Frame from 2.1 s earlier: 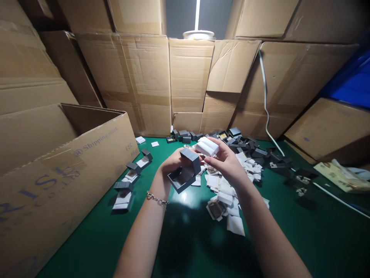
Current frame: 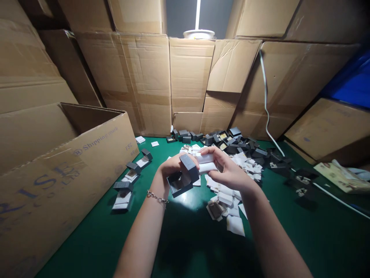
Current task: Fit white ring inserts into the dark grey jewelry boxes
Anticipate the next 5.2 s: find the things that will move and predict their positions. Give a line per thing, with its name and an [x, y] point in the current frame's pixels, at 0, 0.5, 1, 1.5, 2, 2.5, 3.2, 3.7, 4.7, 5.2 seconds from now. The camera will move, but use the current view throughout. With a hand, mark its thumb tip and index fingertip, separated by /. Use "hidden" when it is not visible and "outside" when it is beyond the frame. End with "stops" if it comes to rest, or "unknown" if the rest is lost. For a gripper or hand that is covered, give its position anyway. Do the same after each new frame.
dark grey hinged jewelry box: [183, 175] [185, 176] [185, 176] [188, 176] [201, 171] [208, 177] [200, 163] [193, 150] [196, 148] [197, 146]
white ring insert: [206, 163] [207, 164] [207, 164] [209, 163] [216, 154] [215, 153] [229, 145] [219, 147] [209, 157] [209, 155]
left hand: [197, 174]/[195, 170] [198, 174]/[194, 171] [197, 172]/[195, 169] [203, 171]/[200, 169] [216, 168]/[209, 165] [220, 175]/[225, 170] [205, 155]/[207, 149] [190, 146]/[190, 136] [196, 146]/[197, 135] [196, 145]/[196, 132]
right hand: [212, 174]/[201, 156] [210, 175]/[200, 157] [204, 177]/[200, 158] [205, 175]/[201, 159] [217, 152]/[213, 153] [210, 149]/[208, 150] [215, 149]/[234, 139] [209, 154]/[223, 144] [207, 158]/[205, 145] [207, 161]/[215, 131]

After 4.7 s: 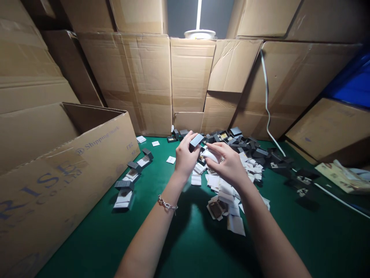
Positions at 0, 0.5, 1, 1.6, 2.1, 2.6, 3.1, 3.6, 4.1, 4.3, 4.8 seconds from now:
dark grey hinged jewelry box: [197, 148] [198, 146] [201, 147] [204, 148] [201, 148] [202, 153] [201, 154] [200, 155] [200, 156] [200, 156] [197, 154]
white ring insert: [210, 156] [210, 154] [211, 153] [211, 152] [209, 153] [204, 159] [202, 159] [200, 160] [201, 161] [202, 160] [200, 157]
right hand: [208, 157]/[205, 145] [207, 160]/[216, 130] [205, 158]/[215, 131] [205, 157]/[210, 133] [202, 161]/[207, 135] [207, 161]/[203, 158] [204, 161]/[199, 161] [202, 161]/[200, 161] [208, 158]/[201, 157] [209, 159]/[203, 157] [206, 158]/[204, 155]

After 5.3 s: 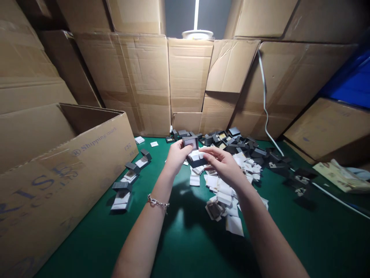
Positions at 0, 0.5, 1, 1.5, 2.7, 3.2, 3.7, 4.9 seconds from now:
dark grey hinged jewelry box: [194, 152] [198, 145] [204, 144] [205, 141] [211, 138] [213, 139] [209, 141] [206, 141]
white ring insert: [196, 155] [202, 148] [205, 145] [207, 146] [211, 146] [212, 149] hidden [207, 144]
left hand: [194, 145]/[193, 144] [193, 136]/[185, 134] [200, 143]/[198, 144] [203, 145]/[198, 152] [210, 148]/[211, 144] [213, 152]/[214, 148] [208, 151]/[209, 149] [210, 156]/[207, 143]
right hand: [202, 155]/[197, 152] [206, 150]/[206, 146] [206, 150]/[208, 143] [209, 148]/[215, 148] [213, 151]/[212, 144] [217, 154]/[213, 148] [212, 153]/[204, 148] [209, 154]/[208, 142]

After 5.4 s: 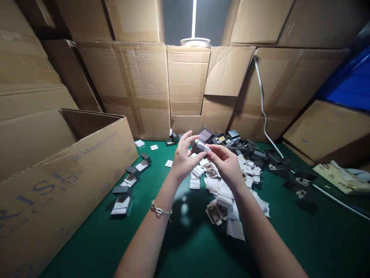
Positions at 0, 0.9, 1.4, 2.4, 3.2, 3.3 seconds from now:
left hand: [207, 153]/[201, 139] [212, 156]/[200, 138] [211, 154]/[198, 135] [212, 154]/[192, 136] [214, 155]/[188, 134] [210, 155]/[190, 132]

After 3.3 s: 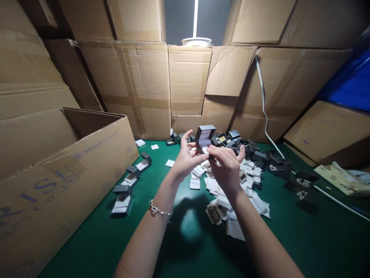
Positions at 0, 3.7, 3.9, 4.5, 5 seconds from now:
dark grey hinged jewelry box: [205, 141] [144, 192] stops
white ring insert: [205, 149] [144, 193] stops
dark grey hinged jewelry box: [304, 199] [266, 149] [235, 153] [206, 150] [193, 146]
left hand: [211, 154]/[191, 132] [246, 172]/[240, 151] [225, 159]/[223, 148] [203, 157]/[207, 147] [193, 150]/[193, 143]
right hand: [209, 154]/[206, 152] [270, 149]/[273, 145] [236, 145]/[237, 141] [223, 143]/[209, 144] [196, 183]/[195, 181]

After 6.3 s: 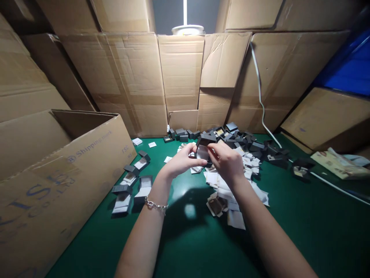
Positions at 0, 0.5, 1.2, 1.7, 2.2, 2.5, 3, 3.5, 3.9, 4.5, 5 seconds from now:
dark grey hinged jewelry box: [205, 148] [204, 151] [204, 154] [206, 156] [198, 153] [183, 143] [182, 141] [186, 143] [186, 140] [187, 140] [223, 161]
white lid liner: [203, 153] [201, 154] hidden hidden [197, 150] [183, 146] [180, 143] [183, 142] [182, 141] [184, 140] [221, 159]
white ring insert: [196, 169] [196, 169] [196, 169] [196, 169] [196, 169] [196, 169] [191, 173] [186, 174] [188, 172] [209, 143] [239, 140]
left hand: [208, 162]/[195, 154] [199, 161]/[198, 146] [203, 158]/[201, 144] [208, 159]/[207, 149] [206, 156]/[202, 144] [189, 144]/[189, 141] [184, 143]/[181, 135] [169, 131]/[185, 131] [174, 131]/[183, 133] [174, 135]/[184, 134] [225, 164]/[218, 154]
right hand: [210, 149]/[208, 149] [207, 149]/[207, 153] [199, 152]/[203, 144] [202, 152]/[202, 151] [202, 147]/[205, 136] [198, 161]/[197, 158] [199, 177]/[196, 175] [193, 180]/[191, 174] [190, 176]/[189, 170] [211, 144]/[209, 139] [243, 138]/[239, 133]

